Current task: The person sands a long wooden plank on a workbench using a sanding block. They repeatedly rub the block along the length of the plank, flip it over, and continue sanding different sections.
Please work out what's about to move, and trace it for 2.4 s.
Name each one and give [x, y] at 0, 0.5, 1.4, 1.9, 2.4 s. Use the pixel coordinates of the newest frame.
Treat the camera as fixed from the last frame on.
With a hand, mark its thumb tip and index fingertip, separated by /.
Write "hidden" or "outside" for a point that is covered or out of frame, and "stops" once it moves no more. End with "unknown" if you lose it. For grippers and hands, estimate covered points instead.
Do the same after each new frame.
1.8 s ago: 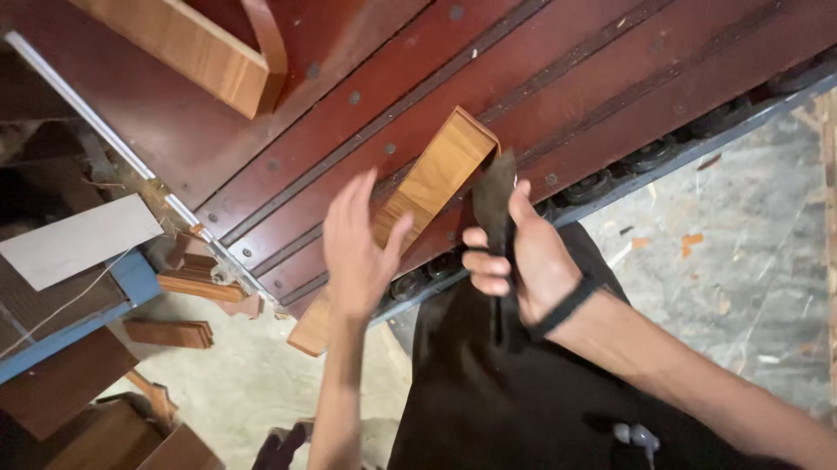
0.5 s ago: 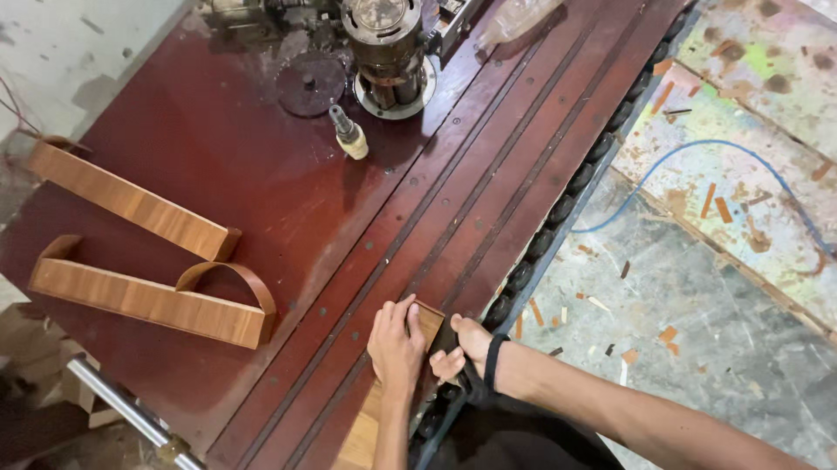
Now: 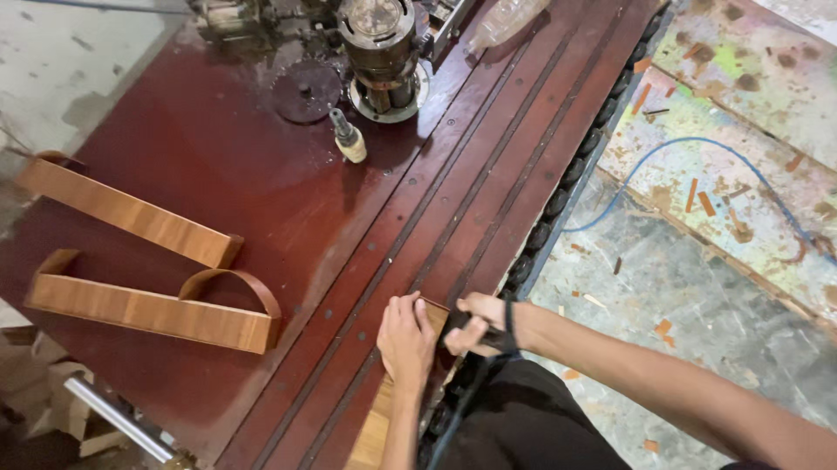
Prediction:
metal scraper with black handle: [471, 333] [605, 363] [537, 366] [472, 344] [460, 329]
right hand: [452, 303]/[453, 325] [592, 348]/[588, 370] [532, 404]/[529, 329] [472, 366]/[461, 303] [452, 343]/[454, 293]

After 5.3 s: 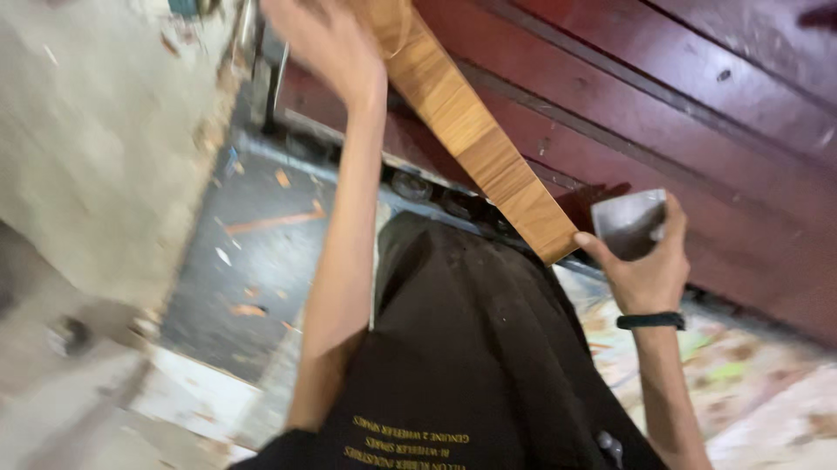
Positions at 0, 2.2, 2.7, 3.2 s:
metal scraper with black handle: [633, 228] [480, 57] [582, 170] [738, 199]
right hand: [581, 235]/[666, 194] [493, 76]/[500, 48] [585, 217]/[583, 190] [661, 248]/[676, 227]

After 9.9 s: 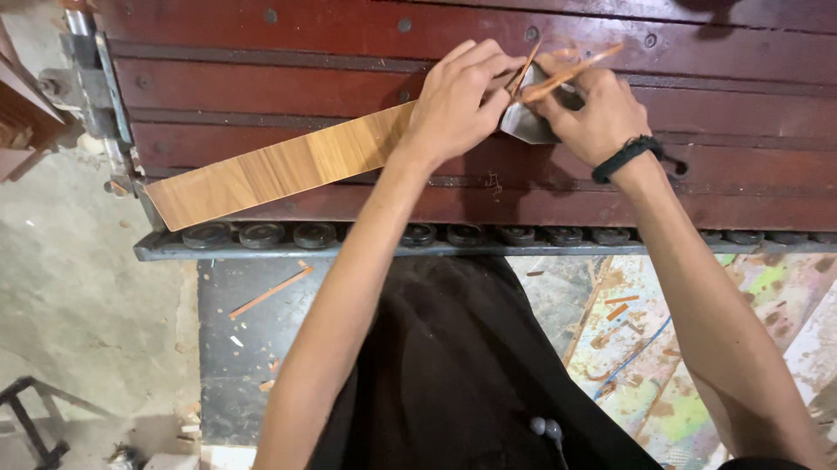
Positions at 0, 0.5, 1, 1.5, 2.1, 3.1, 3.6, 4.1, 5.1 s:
long wood-grain plank: [332, 154] [342, 152] [331, 155] [343, 149] [343, 149] [347, 147] [220, 136] [364, 137] [376, 184]
metal scraper with black handle: [547, 117] [577, 91] [539, 105] [583, 92] [500, 244] [506, 165] [511, 172] [516, 177] [481, 255]
thin strip of edge banding: [560, 73] [576, 79] [562, 56] [527, 33] hidden hidden hidden hidden hidden
left hand: [499, 94]/[520, 62] [487, 88]/[517, 62] [497, 78]/[502, 67] [461, 45]/[466, 9] outside [330, 188]/[304, 129] [286, 104]/[272, 49] [303, 148]/[314, 126] [521, 168]/[515, 147]
right hand: [531, 94]/[549, 60] [575, 80]/[589, 37] [532, 106]/[564, 60] [560, 76]/[575, 53] [470, 254]/[500, 182] [493, 186]/[519, 119] unknown

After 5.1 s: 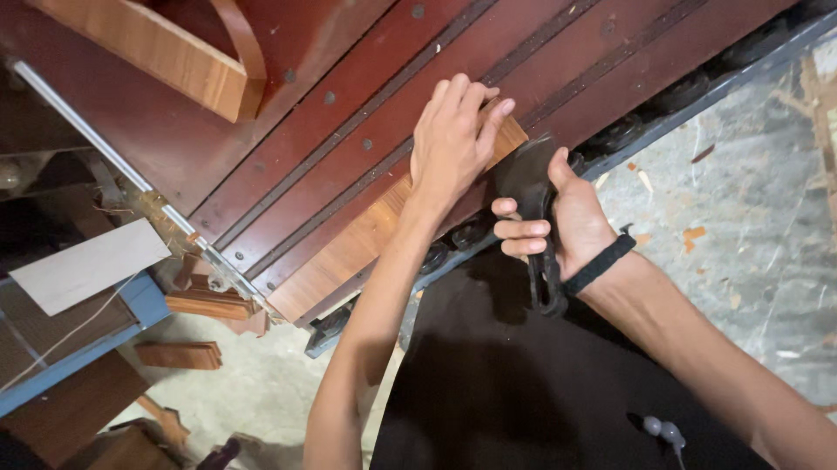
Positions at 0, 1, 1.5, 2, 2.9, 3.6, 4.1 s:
long wood-grain plank: [390, 219] [390, 208] [399, 207] [400, 199] [405, 213] [405, 213] [392, 219]
metal scraper with black handle: [534, 209] [553, 186] [522, 210] [525, 205] [623, 203] [652, 194] [565, 165]
left hand: [511, 105]/[492, 91] [512, 110]/[496, 105] [504, 109]/[491, 107] [503, 112]/[489, 111] [580, 188]/[571, 140] [567, 246]/[574, 206] [495, 139]/[482, 111]
right hand: [566, 144]/[510, 189] [543, 125]/[523, 174] [555, 148]/[509, 182] [539, 149]/[507, 183] [589, 243]/[658, 161] [605, 224]/[695, 158] [541, 190]/[598, 115]

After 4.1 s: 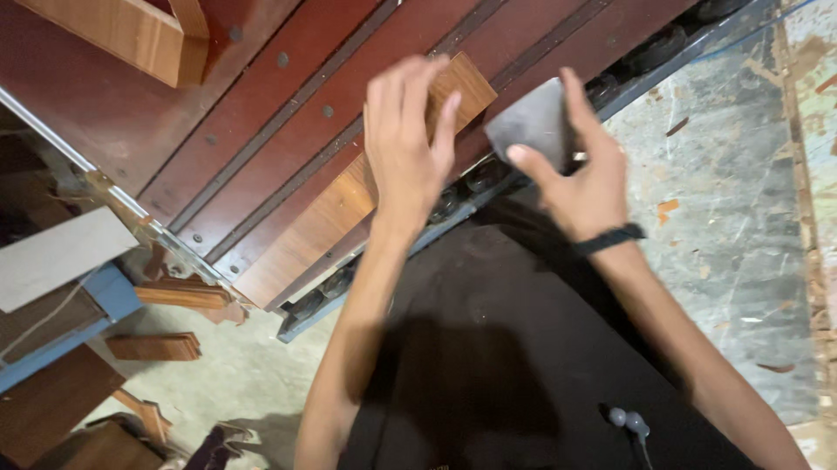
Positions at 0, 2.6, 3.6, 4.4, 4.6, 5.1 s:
long wood-grain plank: [356, 189] hidden [332, 144] [352, 112] [349, 144] [346, 147]
metal scraper with black handle: [539, 128] [396, 124] [383, 45] [505, 162] [491, 159] [504, 61]
right hand: [515, 156]/[573, 72] [375, 137]/[365, 98] [397, 107]/outside [492, 193]/[497, 109] [479, 183]/[490, 105] [485, 72]/outside

